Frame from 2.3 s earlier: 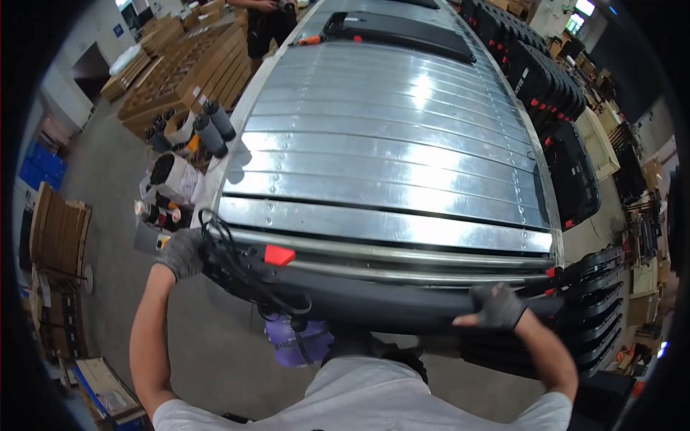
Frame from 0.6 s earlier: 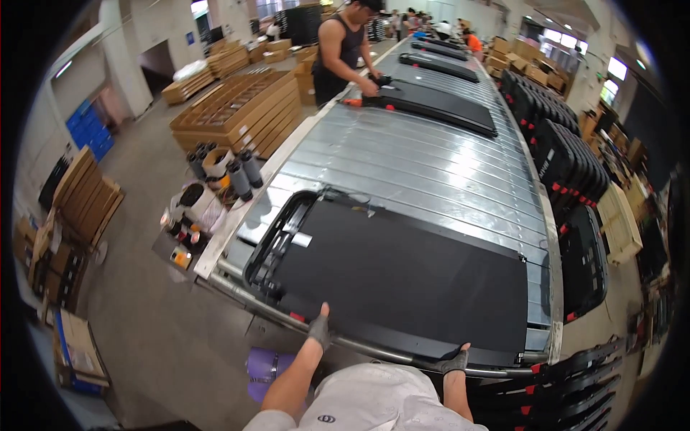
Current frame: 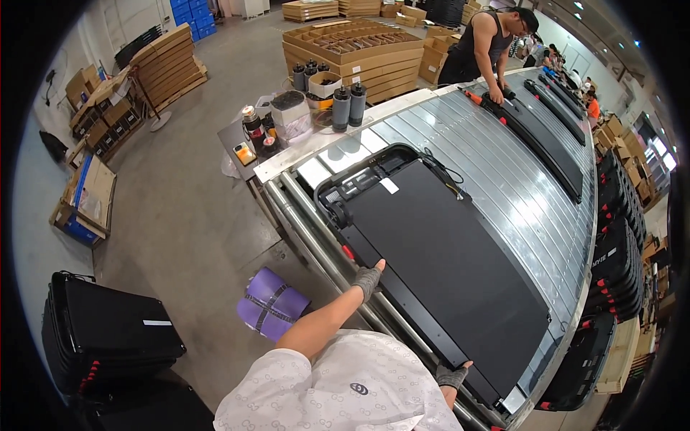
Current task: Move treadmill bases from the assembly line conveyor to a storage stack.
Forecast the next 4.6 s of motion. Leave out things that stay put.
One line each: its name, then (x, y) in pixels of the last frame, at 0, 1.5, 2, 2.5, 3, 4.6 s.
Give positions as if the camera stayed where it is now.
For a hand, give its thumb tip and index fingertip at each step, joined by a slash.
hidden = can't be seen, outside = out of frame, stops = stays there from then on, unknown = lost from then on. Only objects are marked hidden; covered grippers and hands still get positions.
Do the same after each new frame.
black treadmill base: (437, 264) (471, 299) (477, 296) (478, 295) (499, 287) (499, 287)
left hand: (384, 259)/(371, 268) (374, 260)/(376, 270) (381, 257)/(384, 267) (385, 267)/(374, 282) (380, 313)/(370, 316) (343, 385)/(335, 387)
right hand: (475, 361)/(462, 351) (454, 358)/(437, 354) (455, 353)/(440, 351) (459, 370)/(444, 369) (407, 392)/(400, 393) outside

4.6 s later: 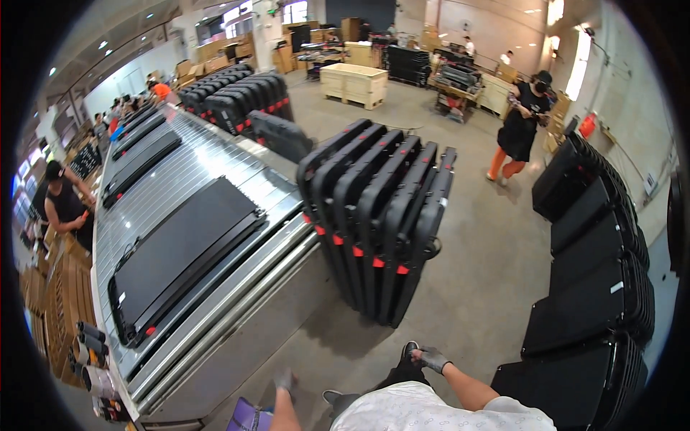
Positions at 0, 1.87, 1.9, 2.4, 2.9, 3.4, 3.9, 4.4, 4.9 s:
black treadmill base: (418, 242) (443, 215) (442, 213) (458, 188) (464, 195) (509, 209) (519, 226) (514, 203) (498, 200)
black treadmill base: (395, 226) (395, 226) (395, 226) (395, 226) (395, 226) (395, 226) (395, 226) (395, 226) (413, 205)
left hand: (295, 367)/(300, 373) (456, 176)/(452, 158) (453, 176)/(449, 158) (450, 175)/(449, 156) (458, 181)/(451, 161) (499, 226)/(489, 206) (514, 229)/(505, 214) (501, 227)/(491, 208) (480, 210)/(470, 182)
right hand: (418, 352)/(417, 357) (446, 178)/(450, 176) (447, 177)/(448, 177) (455, 188)/(460, 195) (468, 183)/(465, 189) (430, 171)/(427, 177) (431, 179)/(437, 186) (431, 194)/(429, 192) (427, 151)/(420, 150)

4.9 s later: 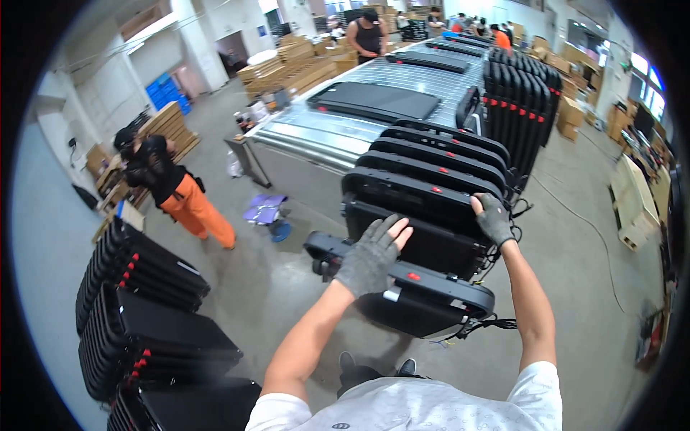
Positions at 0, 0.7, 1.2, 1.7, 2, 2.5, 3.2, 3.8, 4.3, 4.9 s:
black treadmill base: (399, 291) (393, 298) (386, 303) (386, 303) (387, 302) (387, 299) (392, 293) (388, 314) (369, 302) (385, 305)
black treadmill base: (415, 221) (397, 262) (393, 264) (397, 263) (397, 263) (395, 254) (396, 257) (396, 278) (383, 262) (393, 262)
black treadmill base: (429, 172) (429, 172) (429, 172) (429, 172) (429, 172) (429, 172) (404, 227) (408, 243) (395, 234) (402, 231)
black treadmill base: (437, 154) (437, 154) (437, 154) (437, 154) (437, 154) (437, 154) (437, 154) (437, 154) (437, 154) (423, 180)
left hand: (390, 273)/(407, 229) (379, 291)/(397, 246) (384, 305)/(397, 257) (385, 301)/(398, 255) (384, 300)/(401, 252) (376, 294)/(397, 248) (376, 291)/(398, 246) (377, 311)/(395, 266) (385, 309)/(400, 257) (381, 312)/(397, 256)
right hand: (473, 198)/(476, 195) (475, 223)/(473, 220) (475, 214)/(481, 215) (484, 197)/(478, 200) (467, 228)/(464, 243) (444, 237)/(452, 238) (480, 216)/(472, 220) (485, 188)/(478, 190) (479, 217)/(480, 209) (476, 162)/(481, 157)

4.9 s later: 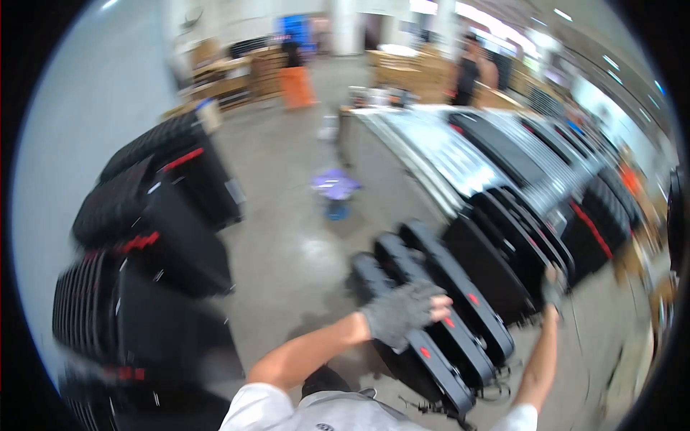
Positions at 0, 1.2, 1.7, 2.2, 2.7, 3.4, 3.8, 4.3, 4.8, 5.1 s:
black treadmill base: (408, 343) hidden (430, 342) (431, 342) (433, 345) (431, 343) (432, 342) (441, 327) (474, 319) (458, 317)
black treadmill base: (437, 310) hidden (418, 317) (420, 315) (412, 321) (416, 325) (411, 318) (439, 298) (478, 270) (454, 298)
black treadmill base: (461, 289) hidden (472, 292) (471, 293) (467, 295) (466, 296) (460, 291) (475, 277) (503, 256) (498, 254)
black treadmill base: (498, 253) hidden (503, 274) (502, 275) (498, 277) (493, 273) (487, 271) (497, 261) (519, 244) (513, 242)
black treadmill base: (523, 226) (523, 226) (523, 226) (523, 254) (510, 261) (515, 253) (511, 251) (514, 247) (531, 234) (526, 233)
right hand: (548, 265)/(553, 262) (550, 276)/(543, 278) (533, 300)/(530, 309) (559, 269)/(560, 269) (555, 291)/(546, 290) (562, 268)/(558, 266) (526, 306)/(525, 312) (551, 312)/(543, 316) outside (418, 428)/(414, 428)

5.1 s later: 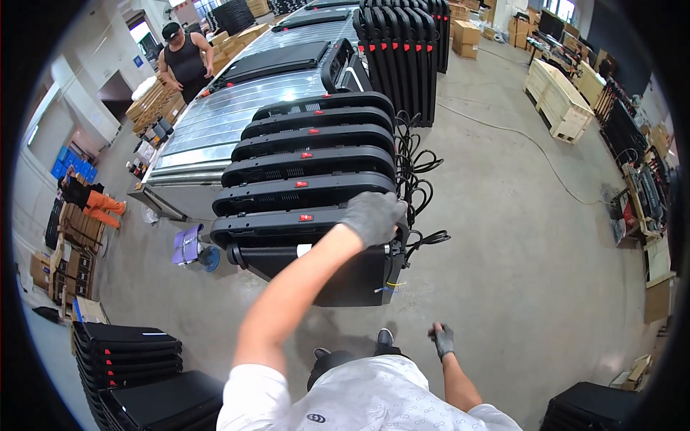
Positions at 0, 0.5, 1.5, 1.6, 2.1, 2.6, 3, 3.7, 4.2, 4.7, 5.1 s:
black treadmill base: (315, 256) (300, 278) (242, 269) (240, 272) (232, 262) (228, 253) (206, 234) (184, 163) (216, 152) (229, 161) (234, 156)
left hand: (389, 229)/(395, 210) (360, 295)/(362, 280) (171, 258)/(170, 247) (167, 249)/(166, 238) (168, 218)/(173, 209) (172, 209)/(176, 206) (167, 200)/(170, 198) (138, 153)/(139, 152) (178, 180)/(178, 181) (186, 185)/(197, 188) (189, 167)/(196, 178)
right hand: (435, 324)/(433, 326) (406, 294)/(409, 286) (300, 326)/(322, 311) (303, 326)/(323, 308) (314, 317)/(325, 309) (293, 306)/(302, 299) (246, 281)/(252, 276) (179, 143)/(194, 134) (194, 165)/(201, 171) (243, 175)/(242, 180) (261, 164)/(262, 173)

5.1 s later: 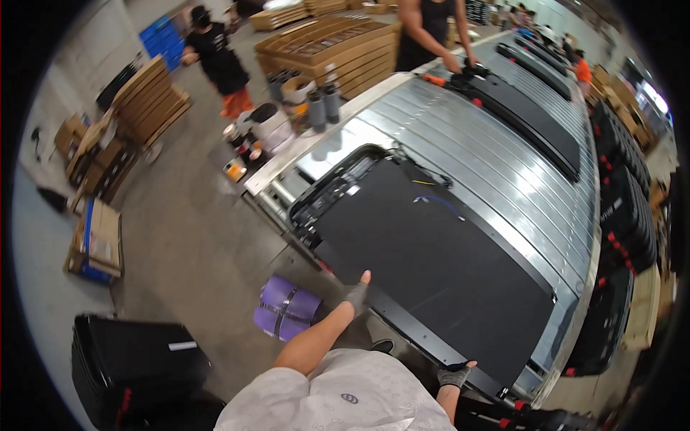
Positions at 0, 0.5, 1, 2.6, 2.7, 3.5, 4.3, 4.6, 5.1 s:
black treadmill base: (426, 264) (433, 262) (430, 258) (455, 246) (461, 253) (488, 247) stops
left hand: (366, 271)/(365, 283) (377, 270)/(365, 279) (375, 264)/(367, 274) (395, 265)/(393, 282) (399, 269)/(395, 285) (350, 338)/(349, 334) unknown
right hand: (479, 361)/(463, 350) (481, 359)/(468, 349) (480, 351)/(466, 341) (401, 398)/(396, 400) (401, 400)/(395, 402) outside outside outside outside

